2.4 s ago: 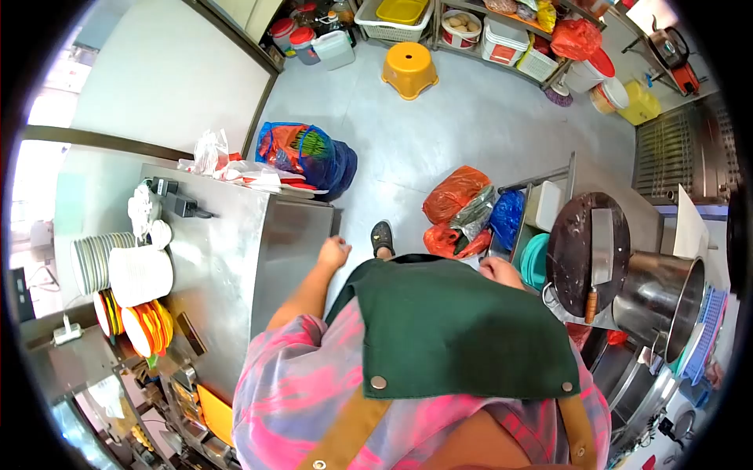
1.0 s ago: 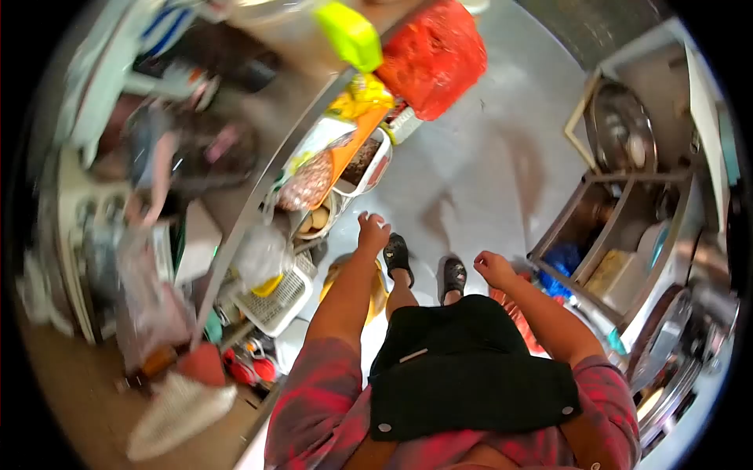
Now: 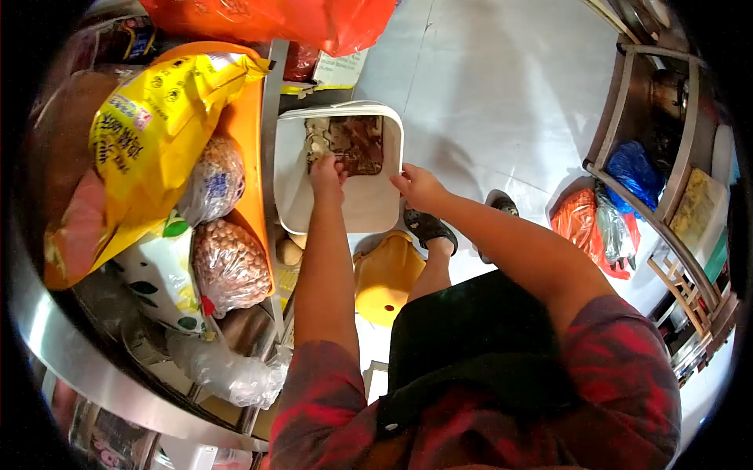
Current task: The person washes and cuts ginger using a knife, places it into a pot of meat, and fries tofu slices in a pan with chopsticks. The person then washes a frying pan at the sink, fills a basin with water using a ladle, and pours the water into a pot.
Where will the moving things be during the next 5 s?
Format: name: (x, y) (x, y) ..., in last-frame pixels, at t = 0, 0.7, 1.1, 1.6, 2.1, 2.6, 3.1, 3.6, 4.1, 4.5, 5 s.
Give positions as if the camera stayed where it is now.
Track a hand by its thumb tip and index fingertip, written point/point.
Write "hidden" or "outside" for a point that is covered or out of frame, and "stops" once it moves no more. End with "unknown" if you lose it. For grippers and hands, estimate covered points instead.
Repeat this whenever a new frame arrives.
white square plastic bucket: (339, 168) (338, 169) (337, 169) (336, 170) (308, 144) stops
piece of ginger root: hidden hidden hidden (320, 135) (332, 281) hidden hidden hidden hidden hidden hidden
left hand: (329, 153)/(329, 154) (345, 145)/(344, 148) (320, 151)/(315, 156) (325, 147)/(323, 154) (306, 293)/(334, 267) unknown
right hand: (390, 178)/(395, 180) (399, 180)/(397, 174) (396, 180)/(395, 173) (389, 184)/(390, 178) (391, 226)/(382, 205) (657, 357)/(656, 349) unknown

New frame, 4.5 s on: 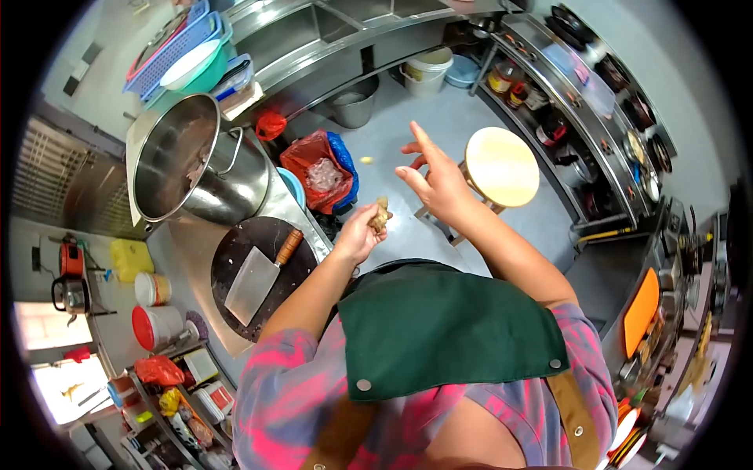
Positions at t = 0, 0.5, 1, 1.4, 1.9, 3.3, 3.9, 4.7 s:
piece of ginger root: (380, 215) (323, 120) (325, 31) (307, 5) outside outside outside (370, 1)
left hand: (374, 207)/(382, 204) (333, 120)/(329, 115) (313, 23)/(328, 26) (297, 4)/outside outside outside outside outside
right hand: (406, 173)/(415, 130) (448, 140)/(446, 130) (428, 46)/(427, 43) (394, 2)/(393, 0) outside outside outside outside

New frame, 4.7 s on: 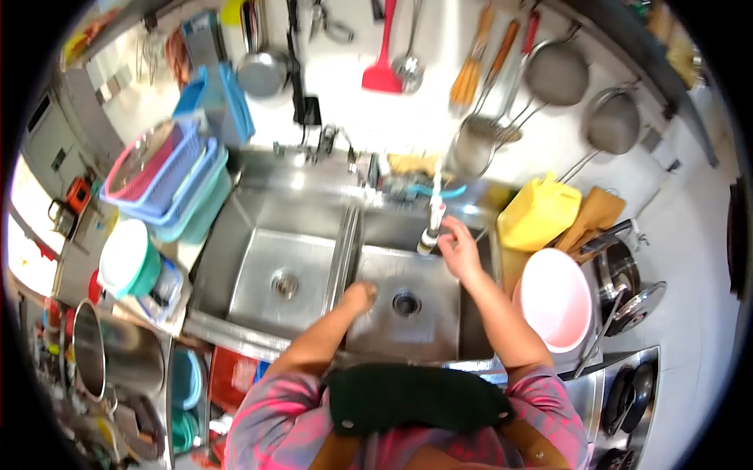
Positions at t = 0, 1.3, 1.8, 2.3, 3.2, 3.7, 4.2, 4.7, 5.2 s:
piece of ginger root: (368, 291) (253, 338) (241, 350) (201, 407) outside (158, 458) (149, 445) stops
cleaver with wooden handle: (144, 419) (144, 419) (144, 419) (144, 419) (144, 419) (140, 421) (155, 431) (153, 438) (149, 439)
white plastic tap with lever: (437, 214) (457, 214) stops
left hand: (377, 293)/(378, 287) (253, 338)/(256, 338) (241, 348)/(241, 346) unknown
right hand: (440, 238)/(442, 220) outside outside unknown

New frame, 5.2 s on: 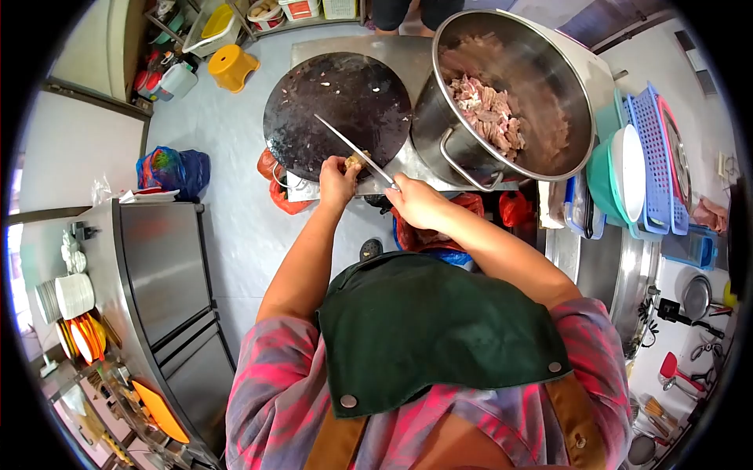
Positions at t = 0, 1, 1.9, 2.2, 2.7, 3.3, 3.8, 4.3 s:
piece of ginger root: (354, 163) (324, 174) (527, 254) (565, 327) (585, 377) hidden hidden hidden
cleaver with wooden handle: (354, 149) (373, 107) stops
left hand: (357, 165)/(348, 164) (322, 182)/(320, 160) (525, 258)/(529, 250) (597, 324)/(595, 323) (585, 379)/(588, 376) (589, 375)/(587, 374) (591, 361)/(589, 361) (602, 350)/(602, 346)
right hand: (388, 191)/(399, 189) (364, 163)/(347, 154) (568, 279)/(566, 274) (618, 372)/(617, 374) (609, 403)/(616, 400) (576, 372)/(576, 372) (586, 374)/(585, 375) (586, 384)/(582, 384)

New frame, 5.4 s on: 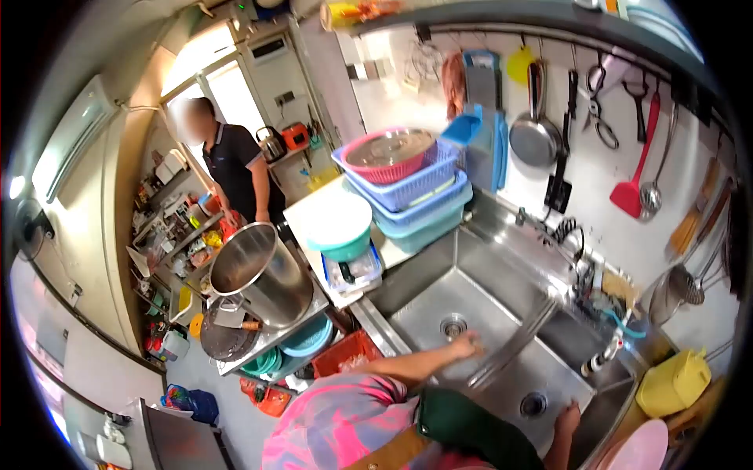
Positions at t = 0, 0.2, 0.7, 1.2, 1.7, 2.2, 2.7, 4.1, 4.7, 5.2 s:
piece of ginger root: hidden (473, 346) (479, 345) (386, 393) (297, 422) (232, 433) (212, 415) (136, 460) (148, 364) (187, 333)
left hand: (482, 350)/(477, 337) (481, 347)/(476, 337) (481, 354)/(481, 342) (453, 343)/(449, 336) (285, 367)/(287, 365) (228, 430)/(230, 430) (207, 412)/(210, 412) (140, 455)/(140, 458) (146, 370)/(150, 366) (183, 331)/(187, 330)
right hand: (568, 408)/(576, 397) (549, 402)/(547, 402) (552, 388)/(551, 388) (535, 382)/(539, 379) (435, 351)/(434, 347) (344, 336)/(345, 329) (272, 358)/(270, 354) (171, 391)/(172, 389) (148, 367)/(147, 359) (217, 330)/(217, 321)

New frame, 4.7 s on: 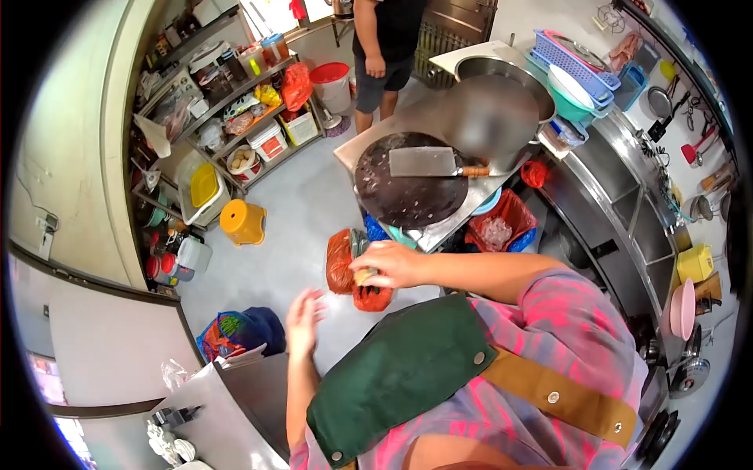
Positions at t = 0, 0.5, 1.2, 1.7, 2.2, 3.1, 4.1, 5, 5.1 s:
piece of ginger root: (365, 276) (431, 185) (432, 176) (435, 173) (435, 174) (433, 177) stops
cleaver with wooden handle: (427, 162) (427, 162) (432, 163) (444, 168) (443, 172) (428, 169) (417, 177) (430, 171) (429, 170)
left hand: (311, 301)/(309, 289) (422, 183)/(425, 180) (434, 180)/(430, 176) (436, 176)/(437, 174) (433, 175)/(433, 177) (432, 178)/(433, 180) stops
right hand: (368, 285)/(356, 267) (471, 177)/(467, 164) (473, 167)/(470, 164) (487, 168)/(487, 169) (483, 176)/(484, 176) (467, 175)/(468, 174) (456, 180)/(458, 178) (470, 173)/(466, 168) (470, 172)/(466, 169)

